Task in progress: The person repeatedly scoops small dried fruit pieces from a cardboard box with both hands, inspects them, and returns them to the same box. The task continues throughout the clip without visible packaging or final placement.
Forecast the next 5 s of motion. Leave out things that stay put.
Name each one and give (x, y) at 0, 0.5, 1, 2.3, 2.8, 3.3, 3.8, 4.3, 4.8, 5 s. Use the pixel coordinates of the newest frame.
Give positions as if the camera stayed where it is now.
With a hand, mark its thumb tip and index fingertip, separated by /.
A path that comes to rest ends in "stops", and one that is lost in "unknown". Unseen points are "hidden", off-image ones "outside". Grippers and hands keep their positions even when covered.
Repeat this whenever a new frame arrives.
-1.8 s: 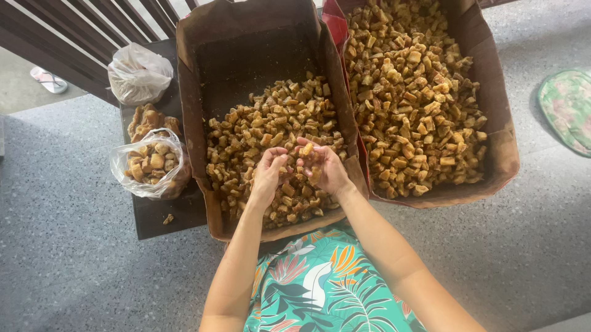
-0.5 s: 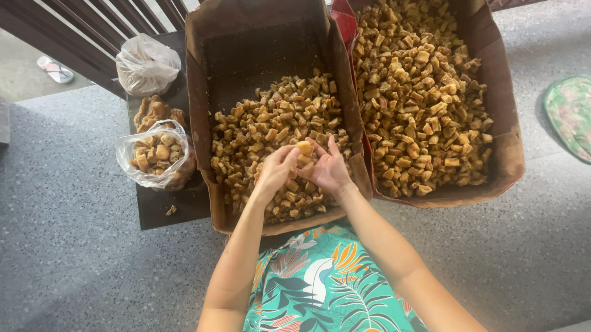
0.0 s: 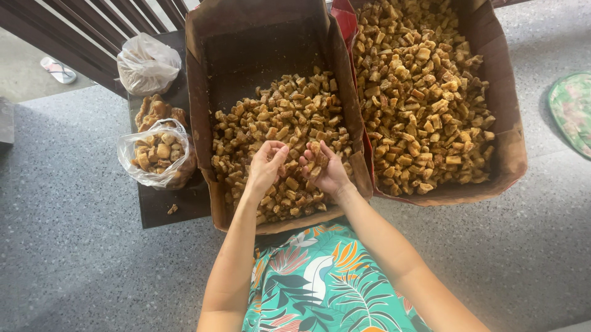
handful of golden-brown dried pieces: (316, 161) (310, 161) (300, 166) (294, 162) (306, 164) (309, 161) (330, 159) (324, 163) (314, 169) (316, 171)
left hand: (286, 148)/(285, 146) (279, 147)/(288, 146) (292, 153)/(298, 142) (277, 145)/(286, 142) (275, 148)/(284, 147) (288, 147)/(292, 139) (295, 174)/(307, 158) (295, 164)/(294, 149) (303, 161)/(304, 151) (312, 168)/(311, 155)
right hand: (323, 141)/(311, 145) (315, 146)/(307, 138) (317, 142)/(294, 145) (299, 150)/(292, 147) (316, 143)/(302, 144) (324, 143)/(307, 145) (345, 142)/(332, 138) (336, 144)/(324, 142) (322, 151)/(306, 157) (322, 153)/(310, 155)

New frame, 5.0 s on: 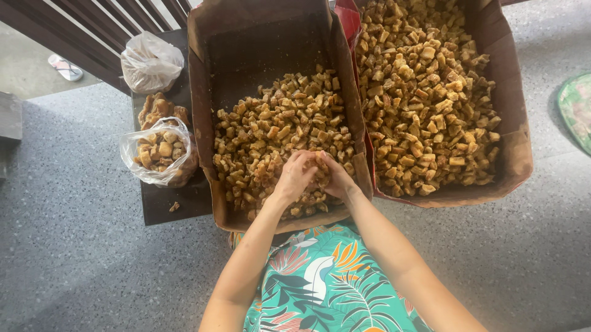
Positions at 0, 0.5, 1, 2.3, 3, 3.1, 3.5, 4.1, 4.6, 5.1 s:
handful of golden-brown dried pieces: (319, 171) (318, 172) (313, 168) (334, 158) (325, 160) (324, 161) (324, 166) (324, 163) (322, 161) (412, 119)
left hand: (314, 168)/(314, 155) (308, 162)/(312, 148) (296, 151)/(301, 145) (301, 180)/(306, 170) (282, 150)/(293, 143) (288, 149)/(297, 146) (307, 162)/(321, 139) (295, 149)/(292, 136) (290, 159)/(288, 143) (257, 169)/(249, 157)
right hand: (324, 153)/(312, 155) (321, 154)/(307, 156) (323, 154)/(308, 157) (355, 142)/(335, 139) (346, 140)/(323, 136) (344, 141)/(320, 137) (340, 141)/(317, 137) (343, 141)/(315, 140) (342, 141)/(319, 139) (426, 107)/(422, 101)

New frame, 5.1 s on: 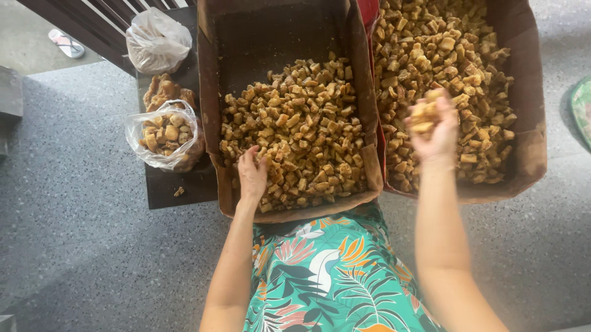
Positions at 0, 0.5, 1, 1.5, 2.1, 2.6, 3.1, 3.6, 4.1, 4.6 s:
handful of golden-brown dried pieces: hidden hidden hidden (312, 147) (308, 146) (312, 151) (350, 148) (341, 147) (335, 144) (331, 151)
left hand: (264, 158)/(256, 146) (288, 158)/(277, 148) (299, 161)/(301, 140) (305, 149)/(310, 140) (284, 134)/(301, 140) (294, 137)/(295, 131) (320, 189)/(333, 177) (312, 185)/(321, 174) (293, 140)/(297, 129) (300, 140)/(303, 133)
right hand: (441, 102)/(437, 96) (352, 139)/(362, 118) (311, 145)/(306, 140) (324, 136)/(316, 139) (329, 137)/(319, 137) (332, 135)/(313, 136) (365, 133)/(351, 130) (361, 131)/(345, 129) (358, 130)/(338, 127) (352, 134)/(328, 130)

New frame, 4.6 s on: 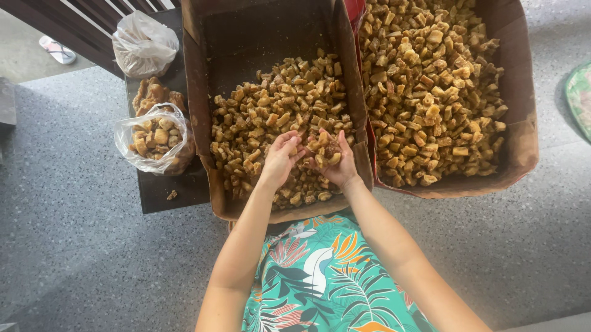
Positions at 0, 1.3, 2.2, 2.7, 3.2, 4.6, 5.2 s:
handful of golden-brown dried pieces: (324, 149) (371, 124) hidden hidden hidden hidden hidden
left hand: (293, 139)/(296, 132) (301, 174)/(299, 167) (283, 159)/(287, 154) (293, 157)/(301, 150) (297, 155)/(297, 147) (272, 170)/(269, 156) (284, 155)/(287, 142)
right hand: (345, 131)/(321, 128) (397, 111)/(374, 108) (340, 174)/(324, 168) (319, 154)/(313, 157) (310, 154)/(304, 152) (315, 153)/(316, 143) (317, 136)/(305, 133)

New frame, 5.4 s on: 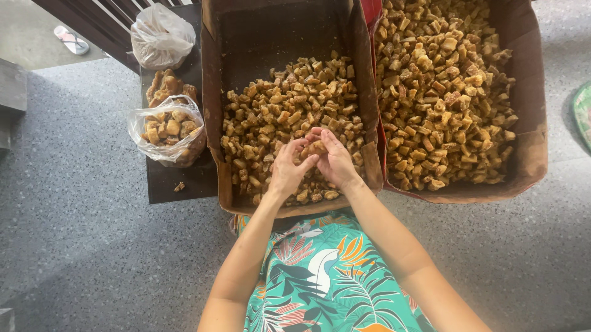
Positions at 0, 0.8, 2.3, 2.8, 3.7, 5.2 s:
handful of golden-brown dried pieces: (314, 149) (309, 148) (299, 154) (302, 150) (317, 153) (320, 159)
left hand: (314, 156)/(304, 142) (292, 144)/(302, 143) (291, 146)/(286, 134) (290, 144)/(296, 139) (297, 149)/(304, 140) (290, 141)/(286, 121)
right hand: (326, 131)/(313, 129) (322, 140)/(313, 130) (307, 150)/(299, 147) (307, 150)/(303, 143) (327, 139)/(321, 138) (331, 137)/(318, 140)

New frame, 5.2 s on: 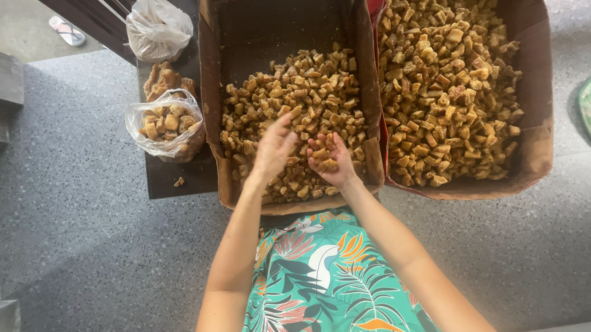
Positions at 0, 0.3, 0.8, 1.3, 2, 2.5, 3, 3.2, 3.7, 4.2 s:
left hand: (295, 136)/(291, 116) (296, 165)/(292, 140) (278, 156)/(278, 144) (278, 125)/(302, 124) (250, 142)/(245, 132) (261, 145)/(267, 133) (303, 144)/(302, 134) (314, 150)/(312, 138) (303, 141)/(301, 130) (296, 156)/(289, 135)
right hand: (336, 132)/(322, 135) (344, 132)/(329, 130) (343, 132)/(335, 129) (346, 131)/(323, 126) (350, 133)/(334, 131) (344, 133)/(328, 130) (331, 137)/(315, 135) (320, 144)/(314, 140) (344, 133)/(328, 131) (344, 134)/(335, 129)

